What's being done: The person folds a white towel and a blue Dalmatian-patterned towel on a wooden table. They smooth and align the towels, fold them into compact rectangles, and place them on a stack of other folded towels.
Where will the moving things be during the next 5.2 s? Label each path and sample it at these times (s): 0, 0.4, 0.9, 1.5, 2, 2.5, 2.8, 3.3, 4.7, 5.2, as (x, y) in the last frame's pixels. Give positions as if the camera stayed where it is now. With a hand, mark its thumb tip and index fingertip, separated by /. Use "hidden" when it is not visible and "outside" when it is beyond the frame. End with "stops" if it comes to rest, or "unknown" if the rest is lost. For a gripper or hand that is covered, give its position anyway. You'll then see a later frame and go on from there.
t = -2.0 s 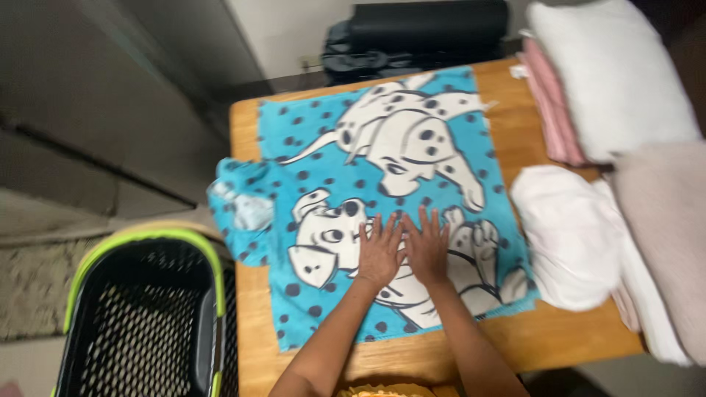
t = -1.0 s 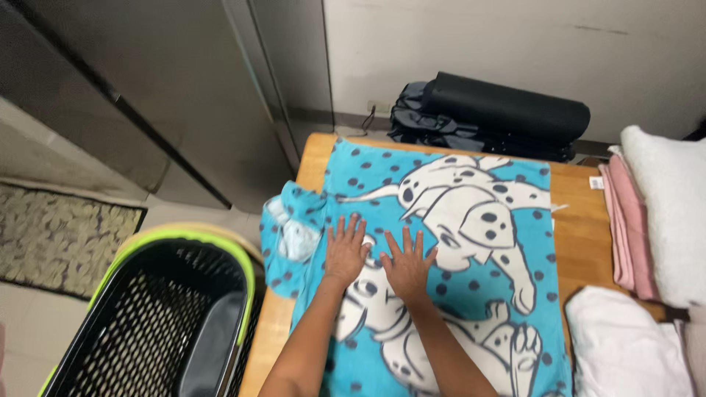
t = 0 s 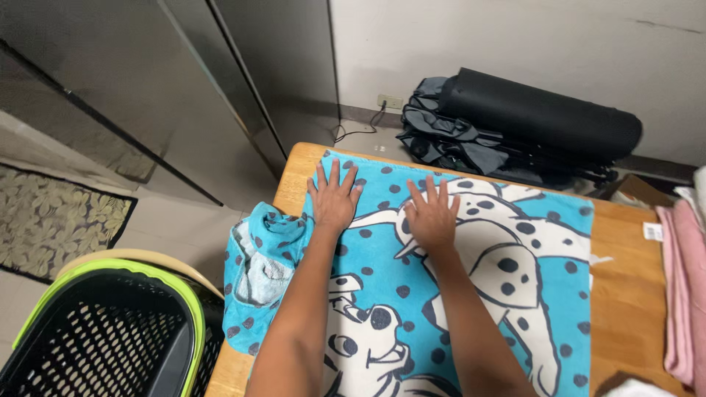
blue Dalmatian-patterned hooded towel: (430, 314) (433, 308) (424, 310) (410, 343) (399, 344) (404, 346) (407, 346) (411, 360) (405, 371) (401, 366)
left hand: (359, 189)/(353, 167) (338, 172)/(323, 141) (330, 185)/(331, 178) (298, 248)/(310, 251) (298, 255)/(307, 260) (471, 307)/(489, 288) (469, 310)/(483, 301) (472, 295)/(476, 262) outside outside
right hand: (407, 207)/(411, 181) (420, 192)/(415, 158) (456, 198)/(454, 188) (480, 290)/(476, 282) (591, 297)/(583, 290) (597, 312)/(591, 309) (592, 324)/(585, 317) (472, 286)/(479, 263) outside outside

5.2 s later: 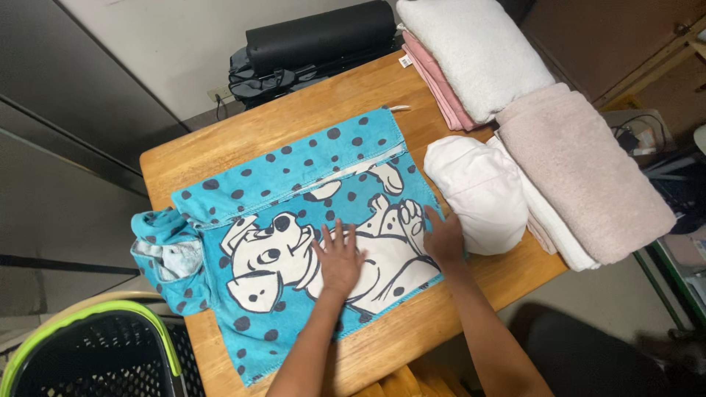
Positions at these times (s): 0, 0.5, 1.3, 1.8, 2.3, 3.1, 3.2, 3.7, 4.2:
blue Dalmatian-patterned hooded towel: (309, 237) (297, 237) (300, 210) (303, 203) (309, 207) (303, 208) stops
left hand: (370, 252)/(355, 223) (396, 277)/(400, 255) (289, 242)/(306, 225) (280, 223)/(294, 211) (283, 229)/(287, 225) (211, 276)/(206, 289) (210, 276)/(206, 290) (212, 261)/(205, 280) (203, 252)/(196, 251)
right hand: (428, 232)/(428, 209) (428, 228)/(422, 216) (424, 182)/(428, 185) (406, 176)/(411, 175) (296, 227)/(281, 206) (295, 218)/(301, 211) (294, 218)/(303, 208) (318, 200)/(332, 194) (324, 181)/(335, 177)

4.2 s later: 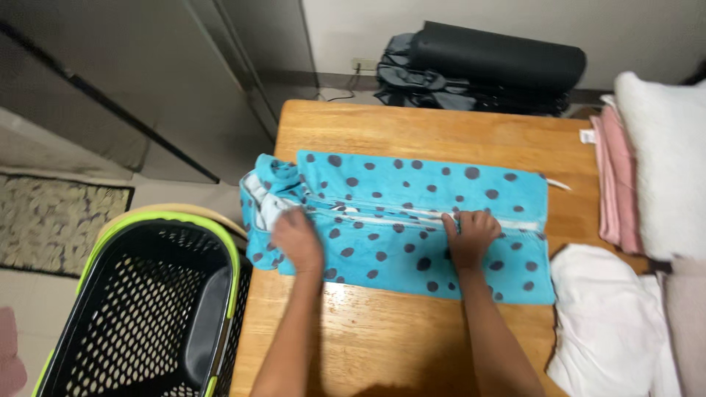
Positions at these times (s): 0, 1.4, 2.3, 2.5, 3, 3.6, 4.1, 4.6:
left hand: (301, 215)/(296, 211) (358, 165)/(366, 157) (345, 221)/(353, 208) (347, 226)/(355, 213) (402, 201)/(395, 184) (361, 183)/(336, 166) (360, 186)/(341, 167) (484, 235)/(487, 211)
right hand: (445, 216)/(459, 218) (504, 196)/(499, 178) (514, 235)/(510, 228) (515, 232)/(509, 227) (444, 205)/(448, 184) (422, 198)/(430, 175) (452, 200)/(460, 179) (503, 198)/(521, 179)

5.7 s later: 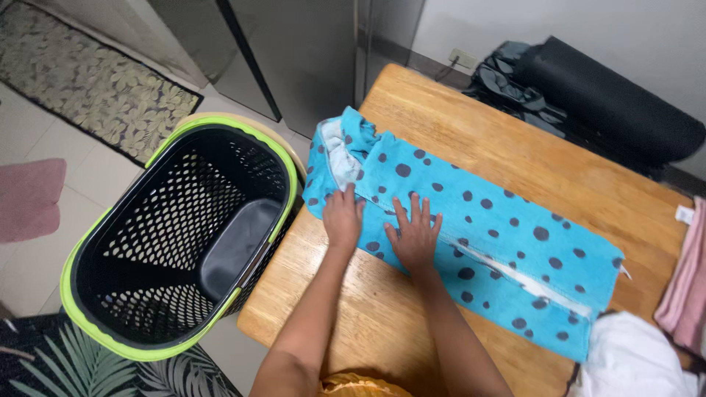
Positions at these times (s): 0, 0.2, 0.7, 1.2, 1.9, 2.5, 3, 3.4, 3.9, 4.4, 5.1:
blue Dalmatian-patterned hooded towel: (458, 235) (458, 239) (457, 246) (454, 240) (448, 221) (448, 221) (450, 224) (461, 222) (454, 219) stops
left hand: (362, 206)/(351, 188) (359, 194)/(351, 188) (378, 204)/(377, 182) (377, 177)/(374, 167) (416, 196)/(417, 170) (532, 276)/(554, 262) (555, 253)/(560, 251) (554, 251)/(573, 248) (521, 261)/(547, 256) (496, 223)/(499, 221) (482, 240)/(493, 231)
right hand: (386, 225)/(395, 199) (396, 232)/(404, 206) (380, 216)/(396, 186) (403, 187)/(411, 168) (428, 227)/(435, 204) (530, 292)/(548, 284) (559, 278)/(569, 275) (590, 256)/(605, 251) (539, 287)/(557, 282) (485, 234)/(484, 235) (478, 229)/(483, 227)

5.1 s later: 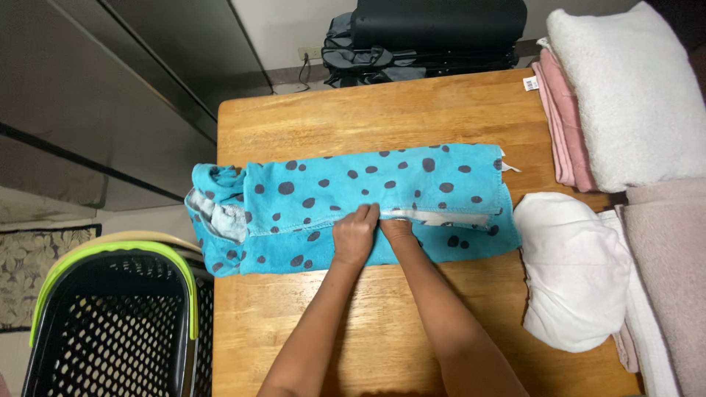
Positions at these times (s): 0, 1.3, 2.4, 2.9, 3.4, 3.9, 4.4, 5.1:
blue Dalmatian-patterned hooded towel: (359, 210) (345, 214) (334, 215) (332, 215) (331, 219) (335, 219) (329, 223) (328, 223)
left hand: (371, 216)/(375, 204) (469, 248)/(476, 220) (436, 218)/(415, 181) (432, 227)/(423, 197) (425, 222)/(428, 197) (412, 194)/(408, 178) (427, 232)/(412, 190) (390, 231)/(388, 216)
right hand: (381, 203)/(384, 198) (474, 198)/(496, 188) (458, 189)/(459, 172) (428, 189)/(431, 169) (431, 200)/(433, 169) (430, 213)/(446, 166) (404, 203)/(413, 175) (407, 212)/(413, 183)

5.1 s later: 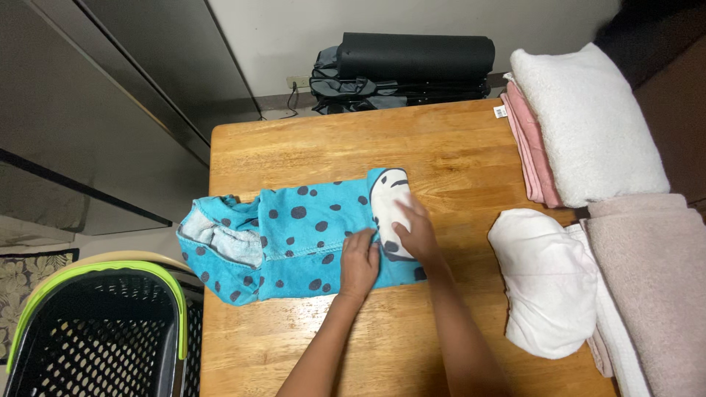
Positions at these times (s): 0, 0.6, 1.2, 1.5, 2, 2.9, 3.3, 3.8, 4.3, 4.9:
blue Dalmatian-patterned hooded towel: (314, 239) (324, 243) (302, 247) (300, 248) (301, 255) (337, 255) (339, 266) (335, 274) (335, 279) (334, 280)
left hand: (375, 244)/(373, 230) (399, 253)/(383, 223) (367, 240)/(363, 227) (337, 242)/(355, 256) (336, 259)/(319, 239) (348, 288)/(341, 267) (369, 311)/(363, 300) (296, 256)/(293, 256) (306, 268)/(306, 262) (291, 268)/(289, 258)
right hand: (391, 227)/(397, 199) (395, 227)/(423, 202) (359, 240)/(370, 204) (340, 244)/(345, 216) (348, 252)/(372, 222) (360, 272)/(367, 237) (371, 270)/(360, 236) (375, 272)/(366, 238) (366, 268)/(352, 244) (346, 287)/(339, 270)

